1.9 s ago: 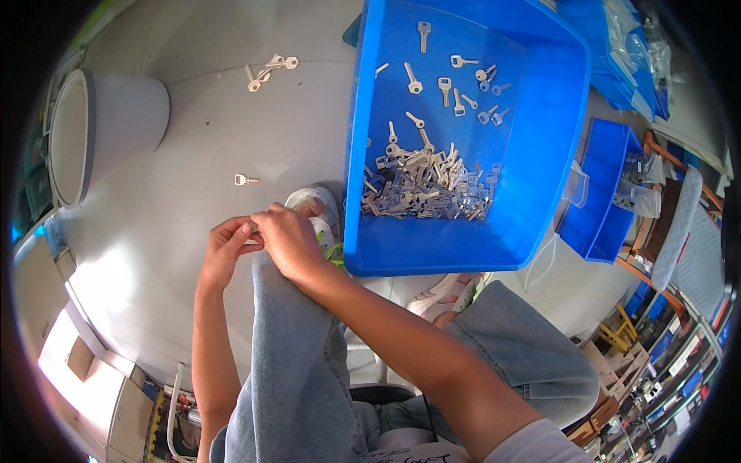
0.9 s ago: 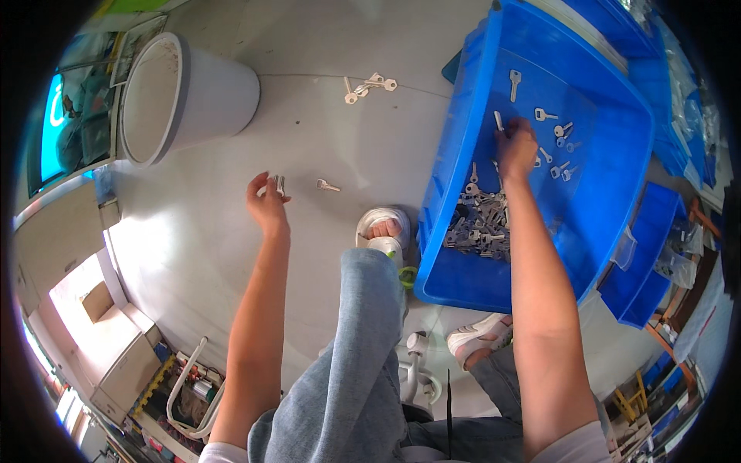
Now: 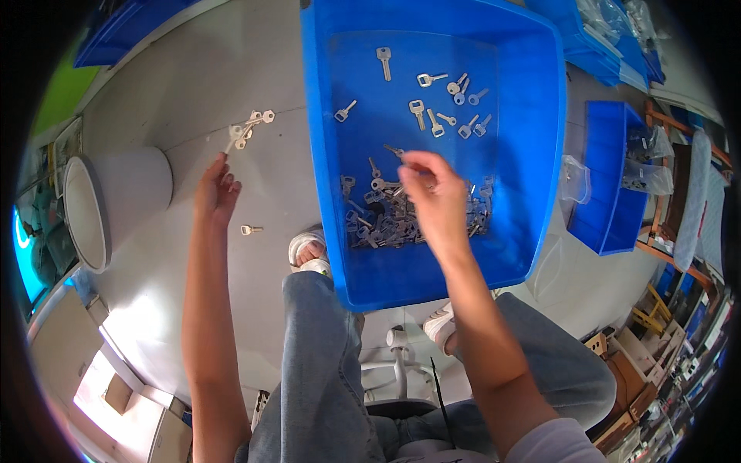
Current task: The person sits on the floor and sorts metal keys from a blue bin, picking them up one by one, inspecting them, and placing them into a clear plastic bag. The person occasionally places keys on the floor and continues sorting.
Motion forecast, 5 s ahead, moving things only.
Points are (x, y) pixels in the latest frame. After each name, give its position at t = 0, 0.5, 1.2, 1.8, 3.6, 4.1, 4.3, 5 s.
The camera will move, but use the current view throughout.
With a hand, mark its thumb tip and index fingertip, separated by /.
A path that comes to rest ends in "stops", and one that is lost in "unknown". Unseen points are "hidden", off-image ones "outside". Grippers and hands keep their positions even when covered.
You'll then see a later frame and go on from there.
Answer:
square-head silver key: (418, 113) (418, 113) (418, 113) (427, 95) (303, 329) (273, 288) (265, 274) (257, 244)
square-head silver key: (431, 79) (431, 79) (431, 79) (431, 79) (281, 292) (271, 283) (261, 266) (255, 237)
left hand: (219, 156)/(223, 157) (246, 167)/(252, 161) (298, 258)/(305, 256) (295, 252)/(303, 249) (255, 244)/(296, 231) (274, 267)/(294, 257) (258, 263)/(269, 255) (249, 248)/(261, 242)
right hand: (403, 170)/(406, 158) (430, 168)/(434, 165) (424, 133)/(434, 126) (430, 93)/(426, 87) (311, 276)/(308, 264) (277, 280)/(270, 270) (293, 289)/(283, 277) (355, 267)/(351, 258)

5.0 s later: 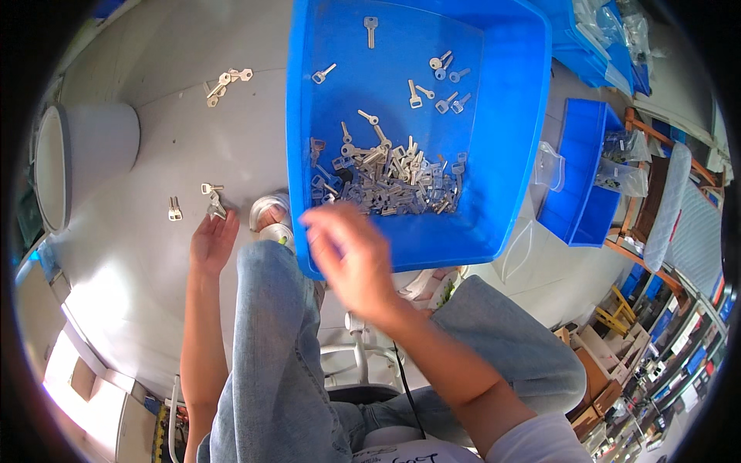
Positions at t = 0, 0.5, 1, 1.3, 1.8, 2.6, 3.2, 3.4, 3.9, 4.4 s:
square-head silver key: (413, 95) (413, 95) (405, 99) (393, 73) (391, 67) stops
small bunch of silver keys: hidden hidden hidden hidden hidden (462, 159) (445, 158) (461, 111) hidden hidden
left hand: (208, 214)/(222, 209) (215, 227)/(226, 218) (216, 214)/(229, 203) (217, 214)/(230, 204) (211, 205)/(231, 203) (297, 255)/(298, 260) (279, 244)/(279, 250) (280, 242)/(279, 242) (262, 235)/(263, 236) (245, 238)/(246, 240)
right hand: (319, 228)/(315, 217) (414, 110)/(426, 107) (405, 109)/(416, 104) (389, 87)/(389, 84) (419, 159)/(422, 156) (418, 153)/(420, 151) (433, 147)/(439, 146) (453, 104)/(465, 114) (445, 93)/(460, 105) (435, 91)/(441, 91)

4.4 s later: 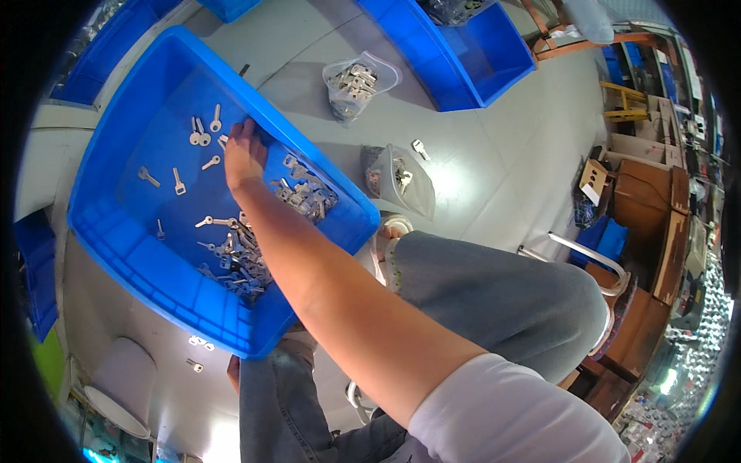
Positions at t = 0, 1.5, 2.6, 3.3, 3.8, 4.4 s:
small bunch of silver keys: hidden outside (414, 149) (411, 148) (437, 156) (437, 156)
left hand: (242, 347)/(245, 345) outside outside outside outside outside/(256, 446)
right hand: (237, 137)/(242, 130) outside (428, 157)/(425, 155) (426, 155)/(424, 156) (465, 232)/(459, 232) (583, 319)/(598, 276)

